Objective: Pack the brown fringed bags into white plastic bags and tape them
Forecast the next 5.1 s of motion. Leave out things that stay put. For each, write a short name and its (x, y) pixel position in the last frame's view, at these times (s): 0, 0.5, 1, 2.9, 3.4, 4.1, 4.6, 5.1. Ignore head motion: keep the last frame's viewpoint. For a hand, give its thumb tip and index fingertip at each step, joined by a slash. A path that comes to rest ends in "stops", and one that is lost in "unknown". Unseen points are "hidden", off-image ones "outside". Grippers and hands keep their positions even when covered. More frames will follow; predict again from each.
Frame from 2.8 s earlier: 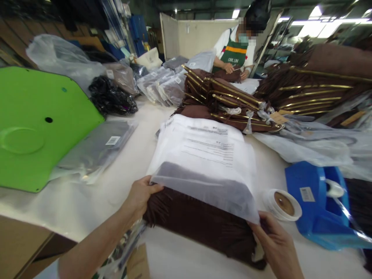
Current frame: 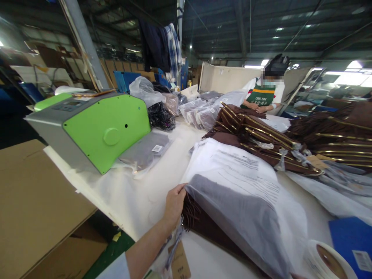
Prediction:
brown fringed bag: (230, 222) (230, 218) (226, 210) (228, 191) (227, 190) (228, 188) (229, 187) (231, 189)
white translucent plastic bag: (239, 194) (239, 192) (237, 187) (232, 181) (232, 181) (231, 178) (233, 178) (234, 180)
left hand: (186, 189)/(190, 185) (186, 193)/(184, 194) (188, 193)/(185, 194) (194, 207)/(194, 198) (192, 203)/(192, 194) (194, 201)/(193, 198) (191, 205)/(191, 199) (190, 215)/(190, 210)

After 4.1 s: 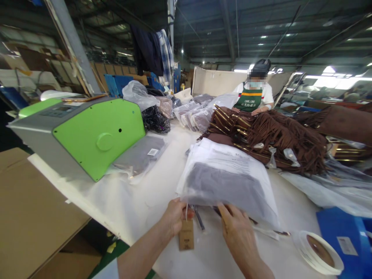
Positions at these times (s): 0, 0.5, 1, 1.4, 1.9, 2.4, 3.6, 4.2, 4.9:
brown fringed bag: (224, 188) (226, 188) (227, 189) (228, 190) (229, 190) (228, 189) (227, 189) (229, 187) (232, 196)
white translucent plastic bag: (227, 178) (228, 178) (230, 180) (230, 180) (231, 179) (230, 180) (229, 180) (230, 179) (232, 189)
left hand: (192, 203)/(191, 200) (189, 207)/(189, 202) (189, 217)/(189, 212) (196, 219)/(197, 218) (207, 202)/(206, 199) (210, 197)/(211, 191) (205, 219)/(203, 221) (214, 203)/(213, 202) (218, 205)/(228, 204)
right hand: (225, 216)/(216, 205) (226, 214)/(218, 207) (217, 220)/(216, 214) (223, 219)/(218, 219) (224, 220)/(219, 219) (224, 220)/(218, 219) (229, 217)/(221, 214) (231, 229)/(222, 218) (227, 233)/(217, 230)

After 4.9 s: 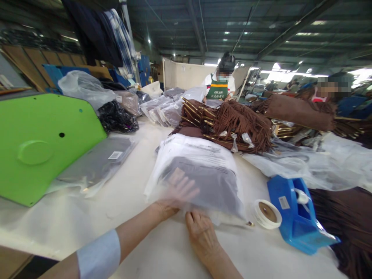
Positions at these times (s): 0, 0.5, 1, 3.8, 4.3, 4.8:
brown fringed bag: (201, 184) (200, 186) (200, 186) (200, 183) (201, 179) (201, 172)
white translucent plastic bag: (199, 178) (198, 186) (199, 187) (199, 184) (197, 180) (198, 178)
left hand: (188, 196)/(198, 193) (187, 196)/(197, 190) (207, 212)/(220, 208) (205, 202)/(212, 194) (204, 195)/(211, 188) (169, 211)/(183, 198)
right hand: (195, 221)/(186, 221) (192, 240)/(184, 236) (257, 240)/(259, 230) unknown

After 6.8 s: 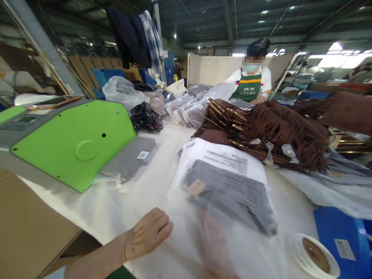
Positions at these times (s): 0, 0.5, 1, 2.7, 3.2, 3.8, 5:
white translucent plastic bag: (224, 205) (226, 201) (224, 197) (225, 194) (226, 195) (224, 195) (229, 191)
left hand: (167, 223)/(174, 224) (195, 211)/(206, 208) (197, 211)/(209, 212) unknown

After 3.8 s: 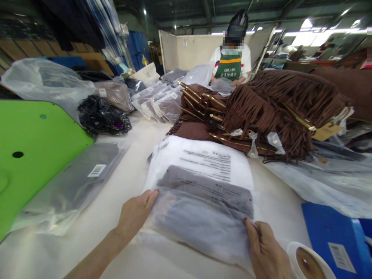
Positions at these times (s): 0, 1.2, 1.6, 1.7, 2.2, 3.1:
left hand: (153, 194)/(151, 200) (200, 222)/(214, 211) (200, 222)/(214, 211) (200, 222)/(213, 210) (201, 226)/(212, 209) (195, 222)/(205, 204)
right hand: (245, 223)/(250, 234) outside outside unknown

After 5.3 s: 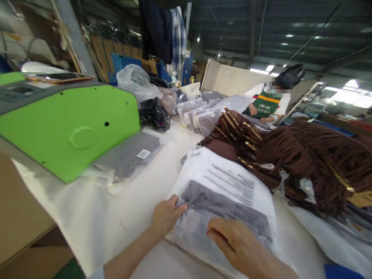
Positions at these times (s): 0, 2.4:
brown fringed bag: (222, 223) (109, 158)
white translucent plastic bag: (221, 225) (109, 161)
left hand: (183, 204)/(177, 208) (106, 158)/(101, 167)
right hand: (205, 224)/(206, 234) (157, 167)/(155, 148)

